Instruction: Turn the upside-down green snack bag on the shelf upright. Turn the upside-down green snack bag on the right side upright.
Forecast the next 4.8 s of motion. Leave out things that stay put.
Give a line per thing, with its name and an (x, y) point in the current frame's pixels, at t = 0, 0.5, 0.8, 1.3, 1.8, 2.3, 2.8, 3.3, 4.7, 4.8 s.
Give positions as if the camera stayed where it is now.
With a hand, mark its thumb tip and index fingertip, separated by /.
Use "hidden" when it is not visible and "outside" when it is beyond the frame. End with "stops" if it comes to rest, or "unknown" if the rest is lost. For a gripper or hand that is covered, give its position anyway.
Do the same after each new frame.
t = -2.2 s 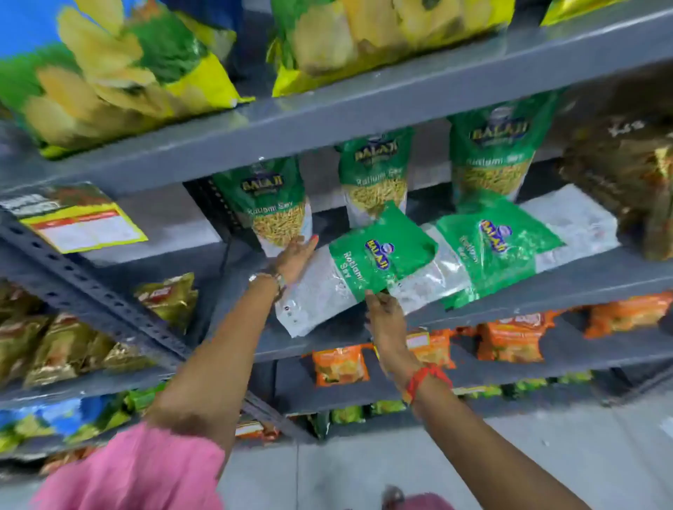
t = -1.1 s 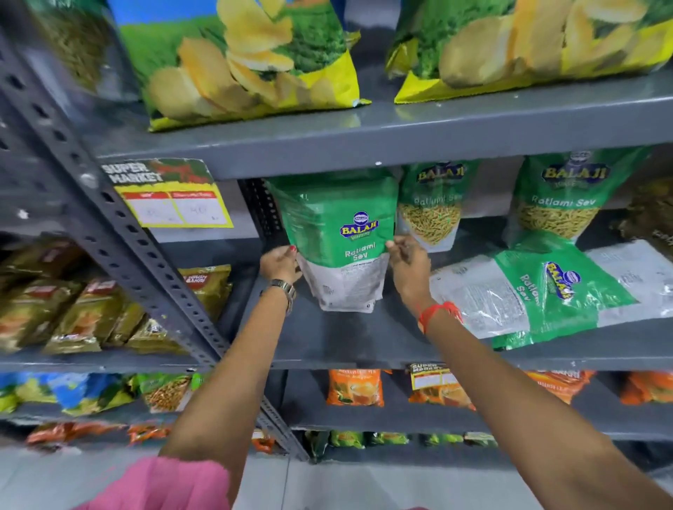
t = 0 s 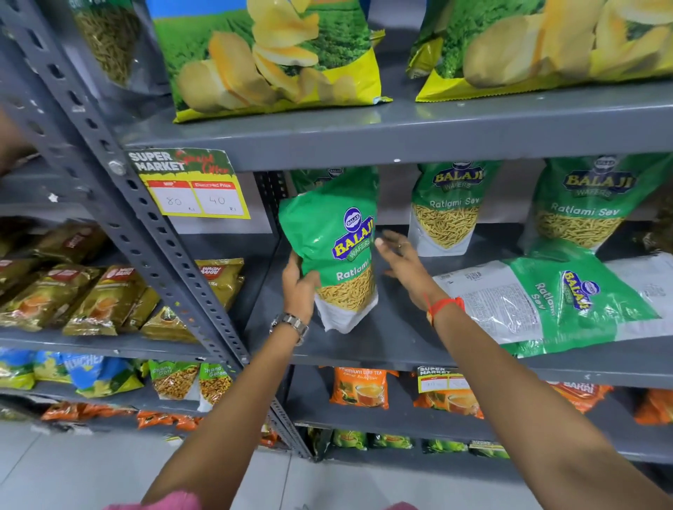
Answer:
green Balaji Ratlami Sev bag: (339, 248) (328, 239) (329, 242) (323, 275) (318, 278) stops
green Balaji Ratlami Sev bag: (545, 302) (545, 302) (545, 302) (545, 302) (545, 302) (535, 302) (510, 263) (462, 240) (457, 248) (453, 247)
left hand: (320, 280)/(316, 250) (290, 232)/(300, 236) (289, 240)/(302, 246) (276, 271)/(290, 270) (354, 336)/(362, 349) (512, 250)/(488, 262) (447, 235)/(443, 245) (411, 240)/(409, 247) (441, 243)/(438, 223) (429, 240)/(430, 225)
right hand: (378, 242)/(381, 234) (364, 240)/(360, 234) (363, 248)/(359, 240) (363, 290)/(359, 281) (544, 317)/(556, 314) (563, 325)/(559, 334) (559, 273)/(558, 275) (518, 233)/(520, 235) (498, 216)/(497, 199) (496, 214)/(493, 197)

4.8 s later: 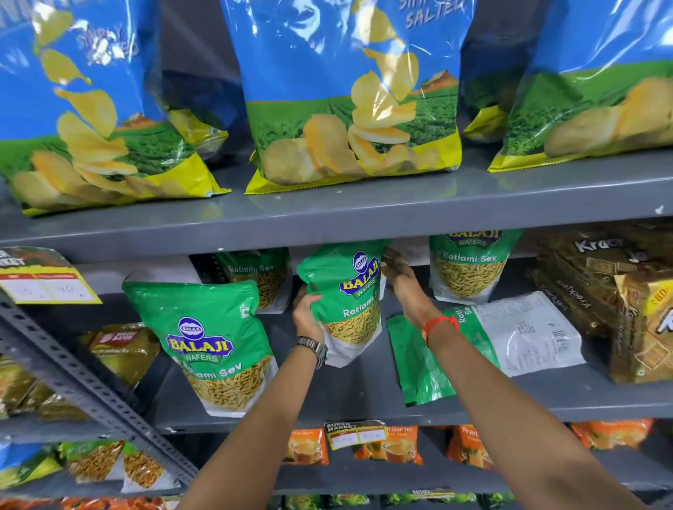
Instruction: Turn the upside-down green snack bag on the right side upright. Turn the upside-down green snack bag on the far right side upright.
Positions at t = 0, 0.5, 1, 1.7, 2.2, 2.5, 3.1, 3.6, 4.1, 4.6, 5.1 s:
green Balaji Ratlami Sev bag: (347, 301) (349, 292) (355, 300) (362, 330) stops
green Balaji Ratlami Sev bag: (488, 344) (488, 344) (488, 344) (488, 344) (496, 353) (494, 342) (515, 339) (512, 283) (520, 285) (515, 291) (501, 286)
left hand: (323, 296)/(321, 282) (309, 279)/(312, 276) (311, 296)/(316, 292) (314, 335)/(302, 332) (470, 394)/(479, 406) (473, 378)/(478, 385) (483, 381)/(490, 388) (450, 274)/(447, 272) (502, 281)/(474, 280) (500, 316)/(473, 289) (446, 300)/(455, 286)
right hand: (382, 267)/(383, 250) (394, 270)/(391, 270) (399, 282)/(395, 277) (413, 324)/(407, 315) (476, 312)/(460, 302) (469, 305)/(459, 302) (479, 291)/(489, 298) (558, 276)/(547, 270) (559, 288)/(547, 287) (514, 313)/(521, 308) (527, 268)/(518, 270)

